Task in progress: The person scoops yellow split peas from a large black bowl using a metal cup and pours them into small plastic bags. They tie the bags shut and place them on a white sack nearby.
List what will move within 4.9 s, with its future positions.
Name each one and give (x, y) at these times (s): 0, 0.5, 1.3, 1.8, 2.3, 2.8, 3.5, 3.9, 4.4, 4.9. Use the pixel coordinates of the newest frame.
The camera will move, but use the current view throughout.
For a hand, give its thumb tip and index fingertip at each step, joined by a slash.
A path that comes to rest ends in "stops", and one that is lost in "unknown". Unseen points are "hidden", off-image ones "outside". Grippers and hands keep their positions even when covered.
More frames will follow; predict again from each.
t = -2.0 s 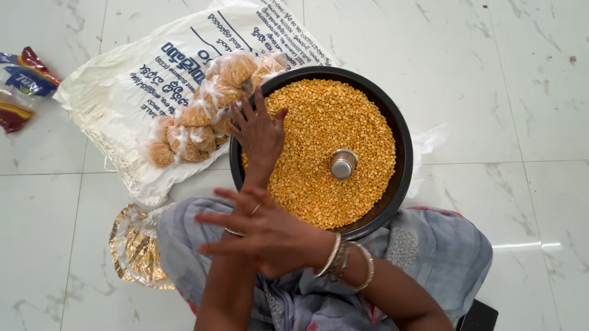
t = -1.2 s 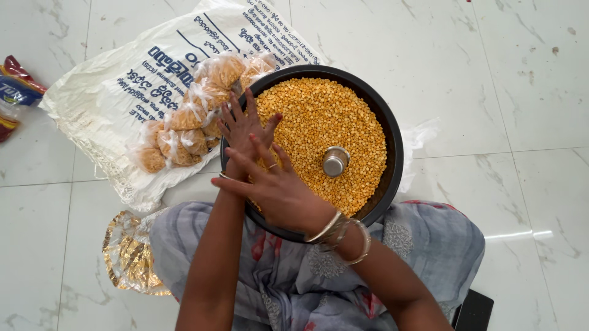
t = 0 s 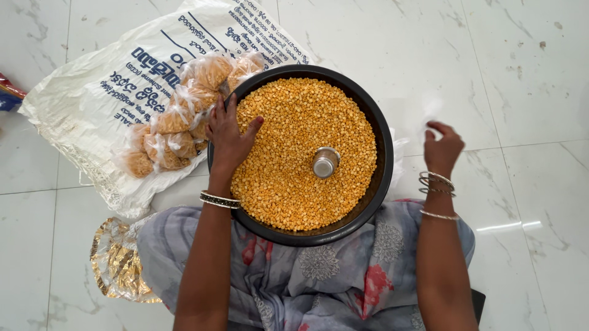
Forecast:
small clear plastic bag: (414, 112) (319, 108) (293, 112) (302, 118) (301, 122) (295, 101) (287, 89) (279, 86) (286, 91) (300, 111)
left hand: (262, 119)/(232, 96) (287, 103)/(267, 74) (287, 111)/(290, 106) (287, 112)/(290, 109) (283, 107)/(289, 104) (262, 98)/(261, 88) (312, 131)/(313, 124) (316, 132)/(310, 119) (296, 115)/(298, 113) (306, 123)/(307, 130)
right hand: (429, 131)/(430, 123) (343, 124)/(351, 115) (319, 121)/(327, 101) (337, 110)/(347, 105) (310, 132)/(322, 104) (341, 114)/(346, 106) (323, 119)/(334, 111) (316, 126)/(322, 114) (320, 122)/(322, 114) (334, 114)/(333, 111)

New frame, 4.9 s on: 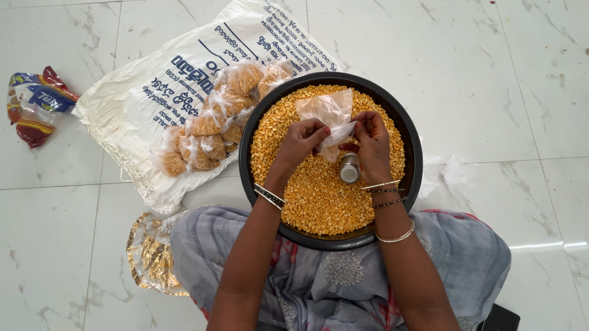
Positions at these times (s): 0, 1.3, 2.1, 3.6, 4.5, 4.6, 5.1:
small metal cup: (349, 169) hidden (350, 177) (332, 160) (334, 157) (335, 152) (345, 147)
small clear plastic bag: (328, 118) (320, 123) (308, 115) (308, 115) (310, 123) (310, 122) (311, 128)
left hand: (329, 130)/(329, 136) (311, 113)/(318, 115) (283, 105)/(293, 104) (283, 103)/(293, 99) (290, 106)/(296, 104) (289, 105)/(295, 104) (294, 107)/(300, 105)
right hand: (357, 121)/(356, 118) (320, 151)/(328, 115) (335, 160)/(357, 158) (325, 153)/(336, 145) (331, 145)/(338, 141) (331, 143)/(339, 137) (334, 155)/(341, 150)

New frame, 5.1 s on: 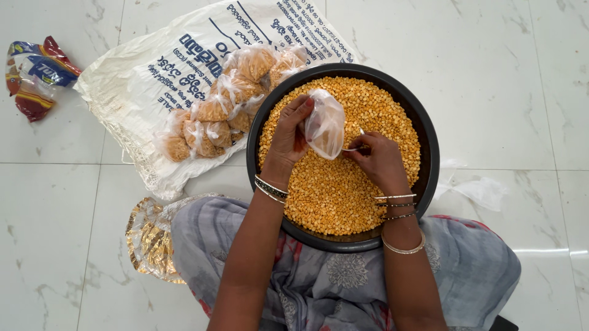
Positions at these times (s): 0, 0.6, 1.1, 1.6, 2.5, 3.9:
small metal cup: (356, 145) (358, 122) (392, 117) (348, 138) (343, 137) hidden
small clear plastic bag: (324, 123) (319, 124) (331, 147) (321, 141) stops
left hand: (308, 100)/(314, 98) (300, 101)/(306, 98) (328, 120)/(330, 126) (322, 113)/(325, 116) (318, 112)/(323, 119) (313, 110)/(317, 119)
right hand: (345, 153)/(353, 148) (353, 139)/(362, 130) (375, 130)/(404, 123) (336, 156)/(362, 121) (328, 156)/(341, 123) (337, 143)/(340, 142)

